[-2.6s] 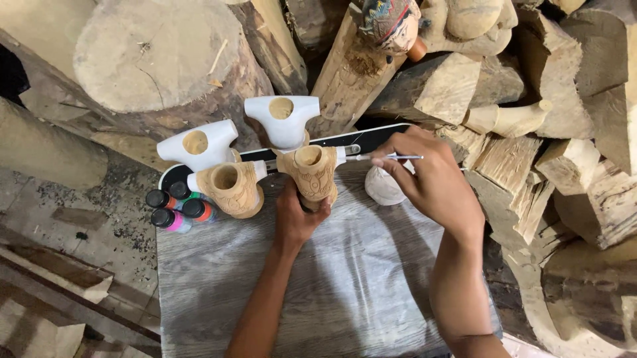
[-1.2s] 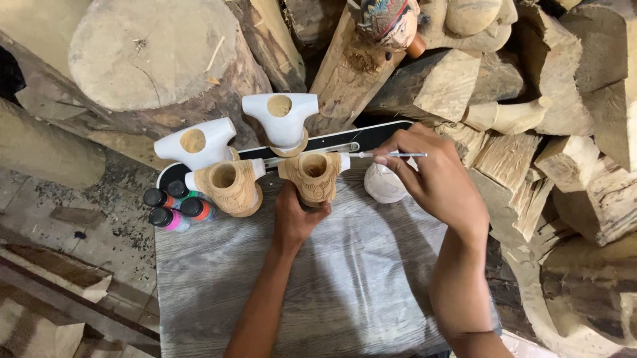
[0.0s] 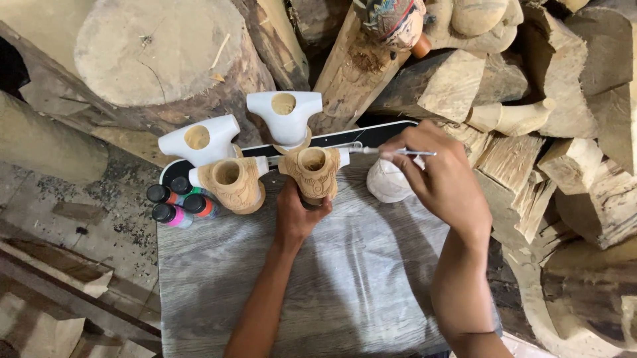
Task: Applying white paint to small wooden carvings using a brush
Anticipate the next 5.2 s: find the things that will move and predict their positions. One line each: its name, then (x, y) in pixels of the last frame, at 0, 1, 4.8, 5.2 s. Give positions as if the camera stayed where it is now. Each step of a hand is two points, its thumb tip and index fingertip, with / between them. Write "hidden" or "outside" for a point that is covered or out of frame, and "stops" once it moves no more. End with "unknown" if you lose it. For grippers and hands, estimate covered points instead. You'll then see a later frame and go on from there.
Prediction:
carved wooden torso with white shoulder tips: (315, 171) (321, 195) hidden (323, 191)
thin white paintbrush: (396, 152) (400, 148) (391, 166) (390, 162)
right hand: (379, 155)/(379, 155) (391, 151)/(388, 147) (378, 172)/(381, 175) (376, 167)/(377, 168)

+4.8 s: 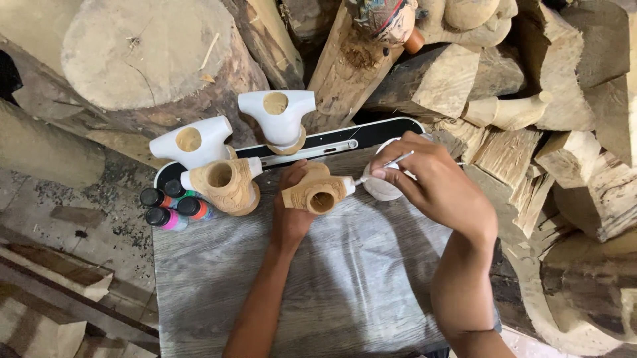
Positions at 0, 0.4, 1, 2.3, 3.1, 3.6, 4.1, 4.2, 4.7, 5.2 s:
carved wooden torso with white shoulder tips: hidden (318, 191) (314, 189) (307, 171) (308, 169) (312, 170) (308, 171) stops
thin white paintbrush: (384, 167) (383, 162) (379, 172) (362, 196) (364, 199) (367, 198) (364, 200) (366, 200) (365, 199) (371, 192)
right hand: (371, 173)/(374, 176) (369, 168)/(371, 169) (371, 173)/(373, 173) (356, 196)/(357, 196) (358, 199)/(359, 199) (360, 196)/(361, 198) (358, 199)/(359, 201) (361, 201)/(362, 202) (360, 199)/(361, 200) (369, 193)/(370, 194)

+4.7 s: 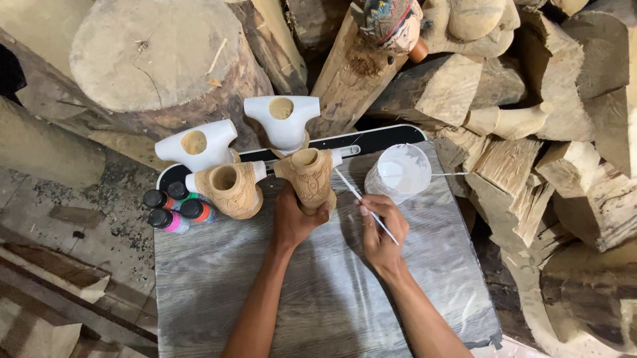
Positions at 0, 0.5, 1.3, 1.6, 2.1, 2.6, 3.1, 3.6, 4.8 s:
carved wooden torso with white shoulder tips: (309, 174) (307, 173) (305, 174) (304, 174) (304, 175) (306, 174) (310, 181) (315, 178) (322, 181)
thin white paintbrush: (366, 206) (373, 199) (370, 207) (368, 204) (374, 204) (380, 199) (441, 214) (400, 169) (362, 182)
left hand: (324, 207)/(305, 181) (324, 207)/(303, 179) (321, 207)/(307, 180) (321, 208)/(304, 182) (322, 208)/(305, 182) (323, 209)/(307, 182) (326, 211)/(305, 196) (330, 206)/(302, 180) (331, 206)/(304, 179)
right hand: (361, 206)/(362, 206) (371, 200)/(372, 200) (366, 204)/(367, 203) (365, 200)/(366, 200) (369, 202)/(371, 201) (375, 199)/(377, 198) (417, 197)/(417, 200) (393, 182)/(389, 181) (350, 190)/(347, 181)

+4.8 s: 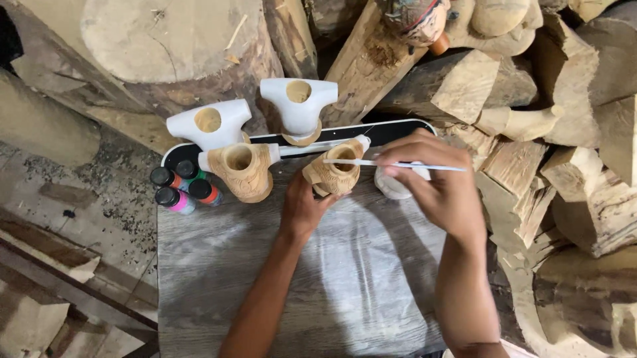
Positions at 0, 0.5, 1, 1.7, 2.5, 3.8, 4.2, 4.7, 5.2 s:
thin white paintbrush: (395, 164) (347, 166) (343, 168) (344, 178) (343, 179) (338, 176) (343, 178) (337, 172) (355, 177)
right hand: (383, 171)/(379, 163) (341, 170)/(333, 165) (339, 175)/(332, 169) (336, 185)/(334, 180) (337, 185)/(334, 181) (325, 178)/(330, 183) (330, 182)/(331, 185) (324, 174)/(329, 179) (342, 180)/(347, 185)

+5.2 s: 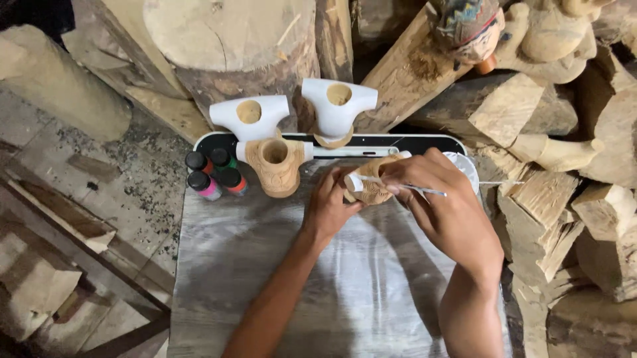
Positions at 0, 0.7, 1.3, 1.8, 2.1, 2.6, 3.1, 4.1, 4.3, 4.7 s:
carved wooden torso with white shoulder tips: (374, 179) (372, 173) (367, 172) stops
thin white paintbrush: (398, 185) (395, 190) (398, 182) (392, 183) (394, 179) (391, 181) (384, 193) (384, 214) stops
left hand: (368, 196)/(355, 170) (366, 198)/(351, 168) (366, 198)/(350, 167) (367, 196)/(347, 165) (368, 197)/(349, 167) (369, 196)/(348, 166) (367, 199)/(343, 166) stops
right hand: (385, 186)/(388, 192) (391, 197)/(386, 192) (389, 189)/(384, 184) (388, 193)/(378, 188) (387, 188)/(378, 180) (384, 189)/(379, 183) (381, 197)/(375, 194) (379, 216)/(379, 212) stops

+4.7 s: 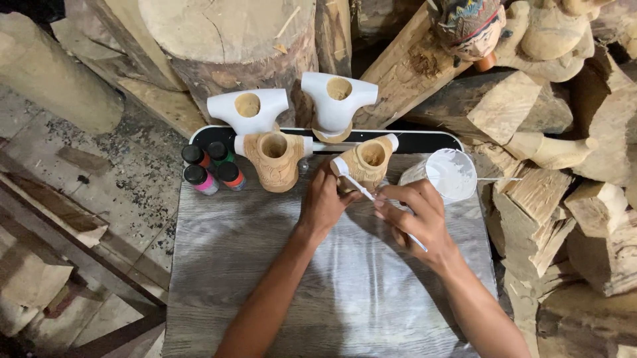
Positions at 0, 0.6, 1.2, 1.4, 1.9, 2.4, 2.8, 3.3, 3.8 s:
thin white paintbrush: (385, 212) (384, 203) (381, 194) (383, 193) (383, 197) (382, 197) (376, 185) (384, 194) (375, 193)
right hand: (380, 213)/(376, 208) (382, 204)/(379, 201) (366, 186)/(372, 191) (368, 187)/(372, 189) (368, 190)/(369, 195) (371, 190)/(369, 195) (364, 180)/(368, 186) (373, 191)/(376, 193) (361, 192)/(368, 196)

